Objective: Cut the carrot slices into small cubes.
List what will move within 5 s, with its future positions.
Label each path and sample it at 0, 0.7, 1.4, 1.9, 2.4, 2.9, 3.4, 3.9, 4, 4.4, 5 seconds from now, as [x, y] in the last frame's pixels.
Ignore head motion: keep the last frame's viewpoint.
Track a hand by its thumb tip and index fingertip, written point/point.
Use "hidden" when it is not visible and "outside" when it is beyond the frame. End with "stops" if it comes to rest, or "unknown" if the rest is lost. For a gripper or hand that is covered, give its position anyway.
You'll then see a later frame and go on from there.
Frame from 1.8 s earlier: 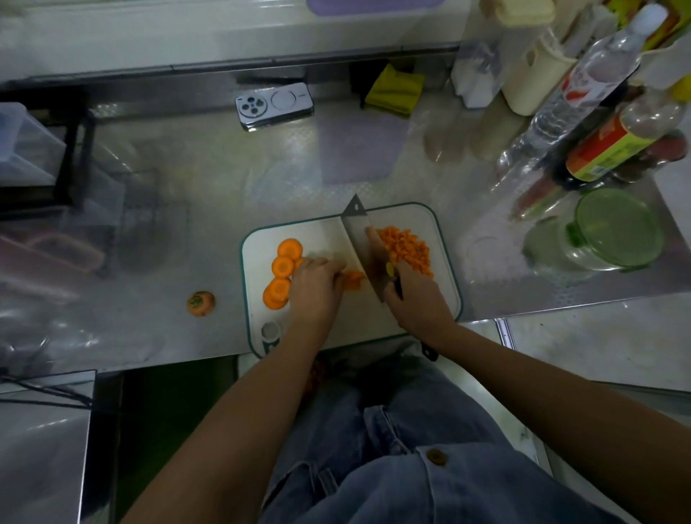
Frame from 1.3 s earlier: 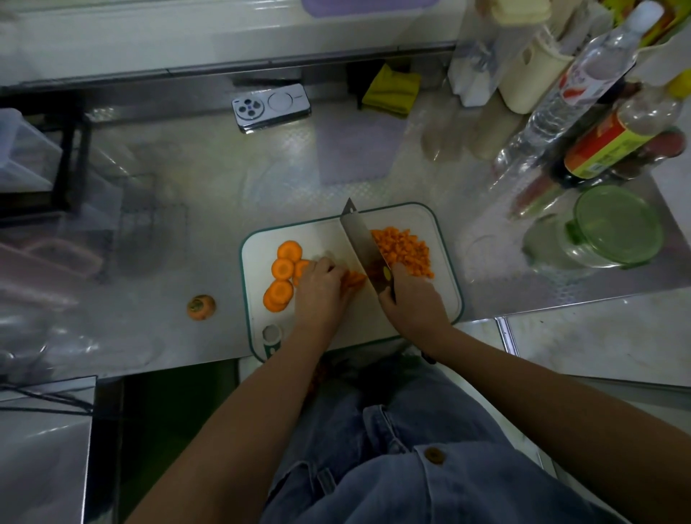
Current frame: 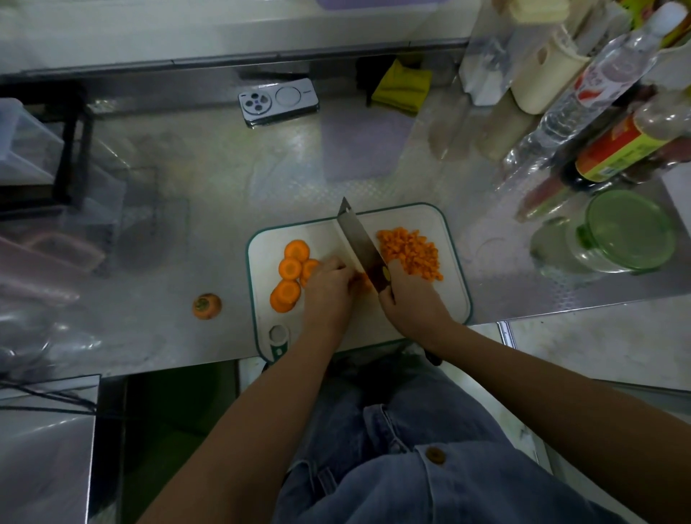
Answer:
steel cleaver with black handle: [369, 257] [369, 252] [364, 254] [370, 261] [364, 267] [366, 252] [356, 268] [362, 259] [358, 264] [351, 269] [352, 266]
bunch of carrot strips: [360, 281] [359, 282] [356, 283] [357, 284] [356, 284] [354, 284] [350, 286] [352, 287] [351, 288] [347, 289] [344, 289]
left hand: [353, 281]/[353, 281] [351, 278]/[352, 276] [350, 277]/[355, 277] [355, 301]/[347, 290] [349, 293]/[346, 295] [348, 290]/[344, 281] [347, 294]/[343, 289] [345, 290]/[341, 289] [343, 291]/[341, 290] [347, 289]/[345, 290] [342, 291]/[339, 291]
right hand: [382, 285]/[385, 275] [382, 281]/[384, 267] [378, 287]/[378, 274] [382, 292]/[384, 280] [377, 298]/[379, 287] [379, 288]/[381, 276] [370, 299]/[374, 290] [376, 293]/[378, 280] [374, 295]/[376, 284] [369, 298]/[367, 285] [366, 297]/[366, 270]

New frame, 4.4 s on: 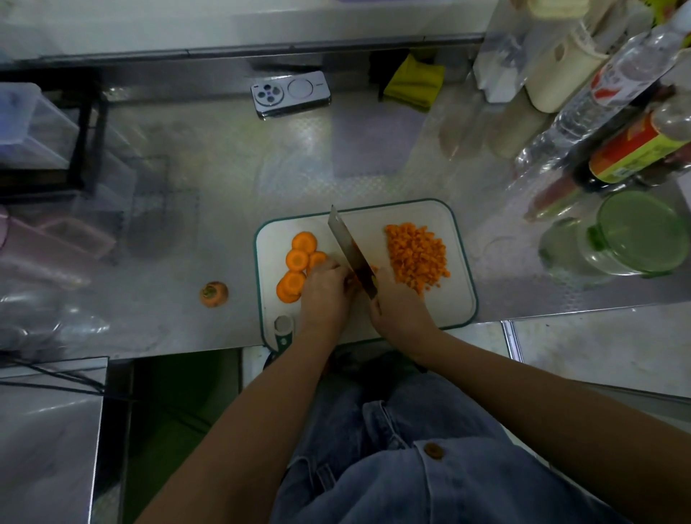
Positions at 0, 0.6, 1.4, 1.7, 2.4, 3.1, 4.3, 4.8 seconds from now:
steel cleaver with black handle: [357, 261] [359, 259] [364, 255] [355, 266] [388, 245] [382, 270] [388, 254] [391, 258]
round carrot slice: [294, 282] [294, 282] [294, 282] [294, 282] [294, 282] [294, 282] hidden [363, 283]
left hand: [353, 282]/[350, 282] [348, 284]/[344, 283] [346, 286]/[337, 291] [344, 282]/[340, 289] [355, 273]/[358, 274] [335, 293]/[332, 285] [314, 272]/[313, 262] [369, 293]/[363, 258]
right hand: [374, 291]/[373, 278] [372, 290]/[373, 264] [379, 287]/[380, 271] [371, 298]/[370, 273] [399, 277]/[401, 274] [396, 294]/[403, 293] [401, 275]/[407, 281] [406, 283]/[406, 280]

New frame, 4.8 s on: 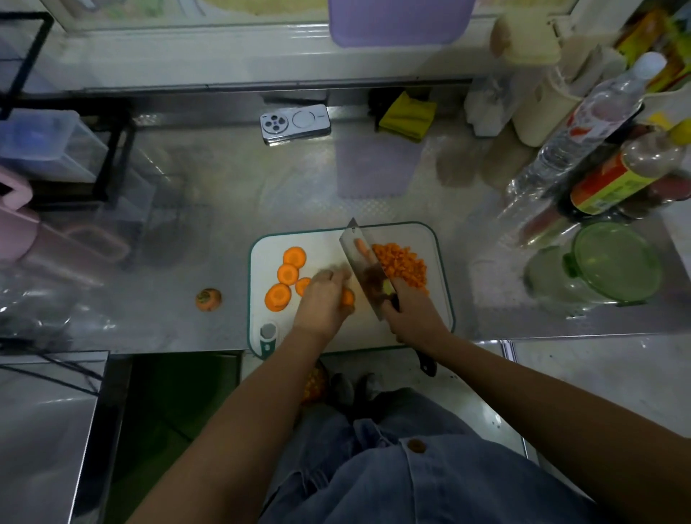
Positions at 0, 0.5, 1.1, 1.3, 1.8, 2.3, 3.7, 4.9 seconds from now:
round carrot slice: [345, 297] [348, 303] [348, 303] [352, 301] [358, 299] stops
round carrot slice: hidden [335, 287] [348, 300] [352, 298] [358, 297] stops
left hand: [351, 307]/[347, 273] [344, 293]/[338, 276] [351, 309]/[342, 280] [355, 305]/[346, 280] [352, 296]/[343, 289] [351, 295]/[348, 292] stops

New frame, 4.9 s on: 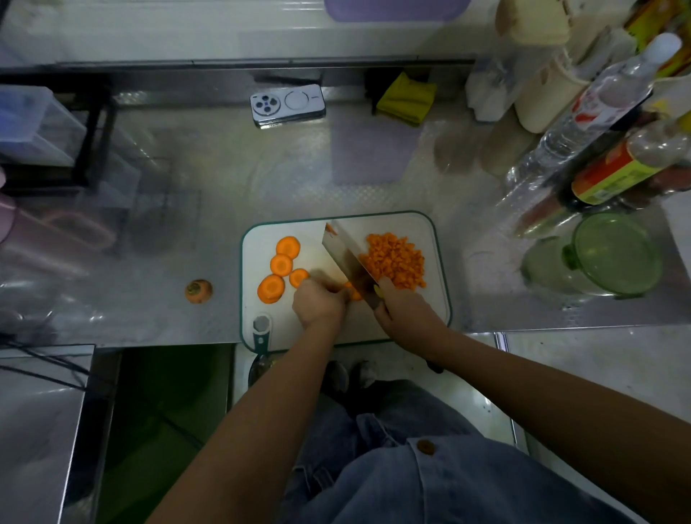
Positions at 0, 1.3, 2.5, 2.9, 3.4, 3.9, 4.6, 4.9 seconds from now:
steel cleaver with black handle: [357, 272] [350, 275] [348, 269] [388, 237] [389, 245] [398, 231] [394, 224] [411, 231]
left hand: [351, 285]/[342, 287] [347, 286]/[340, 288] [345, 288]/[341, 293] [349, 298]/[354, 267] [352, 290]/[355, 266] [346, 257]/[342, 238] [339, 273]/[341, 265] [361, 267]/[378, 249]
right hand: [378, 302]/[377, 291] [373, 308]/[371, 295] [368, 293]/[368, 282] [401, 267]/[398, 251] [401, 272]/[404, 256] [406, 261]/[406, 261] [402, 253]/[404, 257] [413, 255]/[413, 259]

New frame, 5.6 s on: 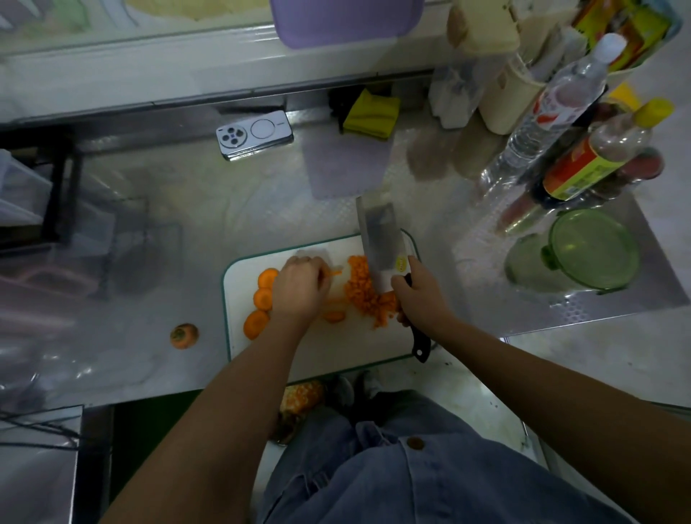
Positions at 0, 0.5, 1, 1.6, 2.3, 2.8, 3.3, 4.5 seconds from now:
steel cleaver with black handle: [384, 248] [371, 258] [352, 283] [344, 290] [339, 285] [333, 281] [329, 287] [322, 283]
left hand: [324, 275]/[323, 278] [340, 319]/[328, 285] [331, 315]/[323, 293] [326, 311]/[314, 293] [328, 313]/[315, 308] [321, 321]/[318, 320] [318, 317]/[316, 318] [321, 306]/[321, 304]
right hand: [394, 275]/[390, 272] [385, 287]/[379, 270] [368, 311]/[371, 311] [362, 317]/[361, 310] [357, 313]/[357, 301] [353, 310]/[352, 296] [348, 316]/[348, 300] [343, 311]/[342, 296]

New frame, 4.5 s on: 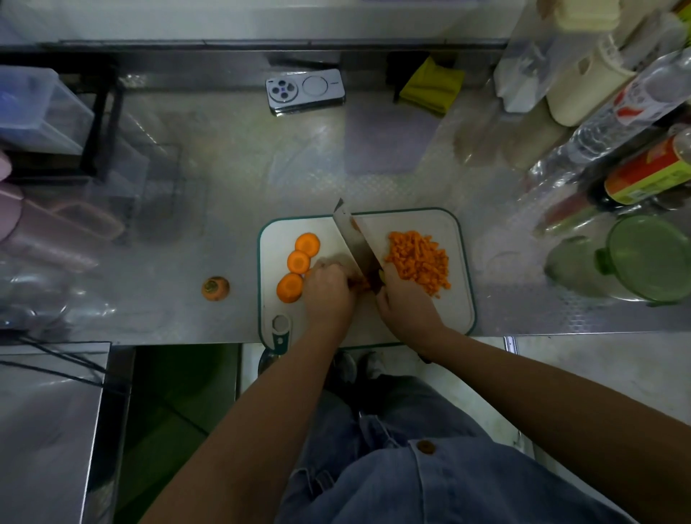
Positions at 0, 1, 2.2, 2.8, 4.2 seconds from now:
steel cleaver with black handle: [363, 255] [357, 256] [363, 250] [352, 258] [370, 271]
left hand: [356, 278]/[356, 277] [348, 280]/[349, 279] [349, 281]/[343, 283] [342, 281]/[340, 287] [336, 288]/[333, 292]
right hand: [381, 286]/[381, 271] [376, 286]/[375, 267] [380, 280]/[379, 271] [367, 287]/[368, 275] [386, 296]/[386, 287]

